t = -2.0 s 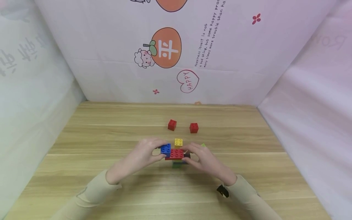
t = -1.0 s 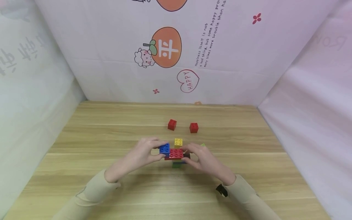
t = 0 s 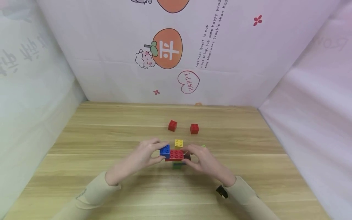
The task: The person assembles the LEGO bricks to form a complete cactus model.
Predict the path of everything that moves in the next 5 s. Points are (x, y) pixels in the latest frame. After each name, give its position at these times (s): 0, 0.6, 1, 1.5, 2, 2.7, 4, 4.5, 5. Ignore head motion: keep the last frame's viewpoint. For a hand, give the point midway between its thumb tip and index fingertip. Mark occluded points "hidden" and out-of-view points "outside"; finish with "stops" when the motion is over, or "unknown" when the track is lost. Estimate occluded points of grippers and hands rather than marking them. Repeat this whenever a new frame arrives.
left hand: (171, 151) (172, 151) (171, 152) (175, 157) (179, 158) (178, 158) (171, 158) unknown
right hand: (184, 156) (184, 156) (184, 157) (184, 156) (184, 156) (196, 146) (208, 146) (206, 150) (206, 151)

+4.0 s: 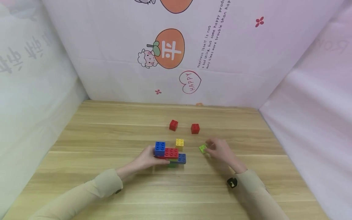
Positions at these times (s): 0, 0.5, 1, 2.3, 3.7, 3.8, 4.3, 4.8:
lime green LEGO brick: (203, 149) (203, 148) (203, 148) (196, 149) (187, 156) stops
right hand: (209, 146) (207, 150) (207, 150) (199, 150) (188, 158) stops

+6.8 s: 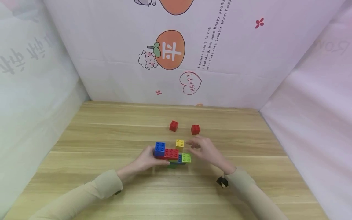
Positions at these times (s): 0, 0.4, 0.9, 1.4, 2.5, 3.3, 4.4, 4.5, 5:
yellow square LEGO brick: (180, 145) (180, 145) (180, 145) (181, 145) (191, 144) (193, 150) (193, 154) stops
right hand: (189, 147) (188, 145) (185, 146) (186, 146) (197, 146) (199, 151) (198, 155) stops

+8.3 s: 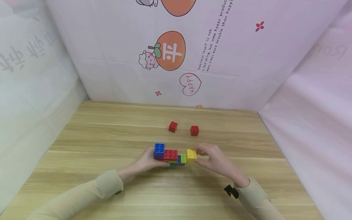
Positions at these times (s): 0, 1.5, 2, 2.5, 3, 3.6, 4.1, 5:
red square LEGO brick: (194, 131) (194, 131) (194, 131) (194, 131) (194, 132) (194, 131) (191, 133) (182, 142)
left hand: (174, 158) (169, 156) (168, 155) stops
right hand: (195, 156) (203, 137) (203, 130) (199, 130) (199, 131) (199, 131) (196, 134) (188, 142)

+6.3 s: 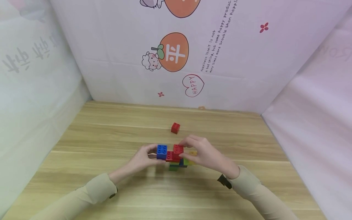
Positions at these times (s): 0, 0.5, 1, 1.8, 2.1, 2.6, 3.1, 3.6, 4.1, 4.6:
right hand: (183, 152) (181, 153) (180, 153) (179, 153) (180, 153) (180, 154) (180, 153) (181, 153) (188, 135) (186, 127)

